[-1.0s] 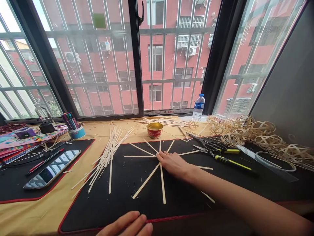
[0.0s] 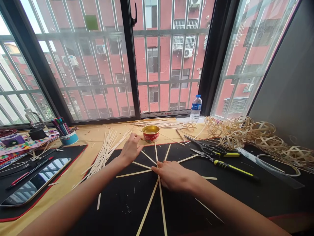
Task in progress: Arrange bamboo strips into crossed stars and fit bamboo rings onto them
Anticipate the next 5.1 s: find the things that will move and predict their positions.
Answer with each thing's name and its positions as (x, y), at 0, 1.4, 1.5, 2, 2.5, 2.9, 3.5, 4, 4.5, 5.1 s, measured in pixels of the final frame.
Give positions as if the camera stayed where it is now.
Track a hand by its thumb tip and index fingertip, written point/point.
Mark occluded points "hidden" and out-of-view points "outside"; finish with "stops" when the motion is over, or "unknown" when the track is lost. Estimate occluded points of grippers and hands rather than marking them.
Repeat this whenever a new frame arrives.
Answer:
left hand: (144, 143)/(143, 140) (156, 152)/(160, 143) (158, 166)/(162, 153) (164, 193)/(161, 162) unknown
right hand: (162, 178)/(154, 173) (174, 160)/(170, 160) (172, 163)/(170, 164) (170, 173)/(165, 167) (171, 175)/(164, 167) (170, 175)/(164, 167) (173, 174)/(167, 163) (175, 175)/(170, 165) (174, 174)/(170, 164) (177, 178)/(172, 166)

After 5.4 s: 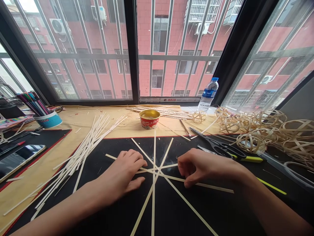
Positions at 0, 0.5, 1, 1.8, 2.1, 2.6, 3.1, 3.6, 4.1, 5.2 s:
left hand: (141, 178)/(148, 171) (134, 169)/(141, 172) (136, 172)/(140, 174) (140, 171)/(145, 177) (141, 171)/(145, 178) (146, 179)/(146, 176) (153, 195)/(153, 169) (153, 213)/(157, 168) stops
right hand: (185, 190)/(186, 179) (183, 190)/(179, 180) (183, 189)/(180, 181) (183, 188)/(180, 182) (183, 188)/(180, 182) (184, 188)/(184, 182) (184, 188)/(183, 180) (180, 191)/(177, 178) (180, 180)/(176, 180) (174, 191)/(158, 168)

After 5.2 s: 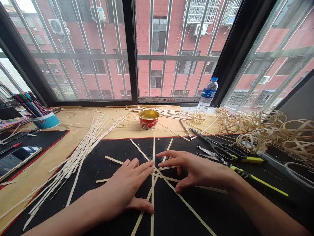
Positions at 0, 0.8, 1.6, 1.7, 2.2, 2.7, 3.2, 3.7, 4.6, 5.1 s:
left hand: (151, 215)/(156, 168) (151, 213)/(155, 166) (152, 216)/(154, 166) (155, 198)/(153, 162) (131, 166)/(138, 168) (125, 162)/(129, 168) (126, 161)/(128, 167) (127, 163)/(128, 170) stops
right hand: (175, 194)/(157, 170) (173, 196)/(153, 164) (173, 198)/(153, 164) (169, 182)/(155, 158) (183, 168)/(182, 165) (185, 165)/(185, 166) stops

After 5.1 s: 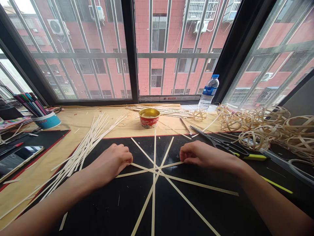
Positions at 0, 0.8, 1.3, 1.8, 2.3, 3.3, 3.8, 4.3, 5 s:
crossed bamboo strip star: (157, 170) (158, 172) (159, 176) (158, 177) (153, 166) stops
left hand: (129, 160)/(129, 168) outside/(152, 209) outside/(147, 211) (130, 229)/(143, 204) (131, 199)/(138, 189) (128, 199)/(135, 196) (131, 192)/(146, 166) (129, 195)/(143, 168) (129, 196)/(141, 168)
right hand: (186, 161)/(184, 164) (203, 195)/(193, 187) (199, 196)/(189, 182) (203, 209)/(189, 184) (189, 206)/(183, 189) (189, 195)/(183, 194) (189, 193)/(183, 196) (183, 187)/(172, 174) (176, 186)/(165, 162)

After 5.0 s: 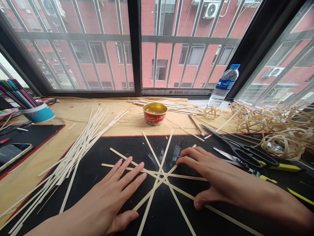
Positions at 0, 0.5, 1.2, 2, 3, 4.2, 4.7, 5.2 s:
left hand: (132, 210)/(147, 177) (130, 221)/(151, 186) outside/(154, 187) outside/(156, 186) (154, 234)/(165, 169) (159, 228)/(167, 170) (154, 227)/(161, 166) (155, 223)/(163, 169)
right hand: (192, 205)/(176, 170) (190, 211)/(174, 175) (179, 212)/(160, 158) (173, 210)/(160, 160) (203, 205)/(205, 186) (200, 173)/(205, 181) (179, 213)/(159, 158) (179, 212)/(160, 161)

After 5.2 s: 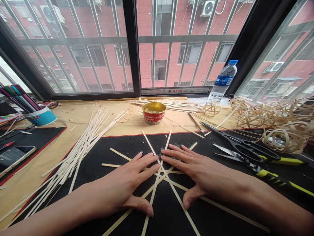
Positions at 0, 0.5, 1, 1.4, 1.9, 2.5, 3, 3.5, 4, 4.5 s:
left hand: (154, 218)/(163, 166) (151, 222)/(162, 166) (141, 162)/(152, 152) (136, 165)/(143, 171) (150, 194)/(141, 182) (146, 206)/(141, 183) (146, 207)/(143, 179) (149, 204)/(146, 178) (151, 204)/(146, 179) (147, 202)/(148, 182)
right hand: (179, 208)/(159, 158) (179, 210)/(160, 159) (174, 176)/(165, 155) (178, 167)/(172, 165) (178, 198)/(163, 166) (178, 196)/(177, 176) (179, 197)/(180, 176) (179, 196)/(181, 177) (179, 196)/(180, 176) (177, 190)/(181, 181)

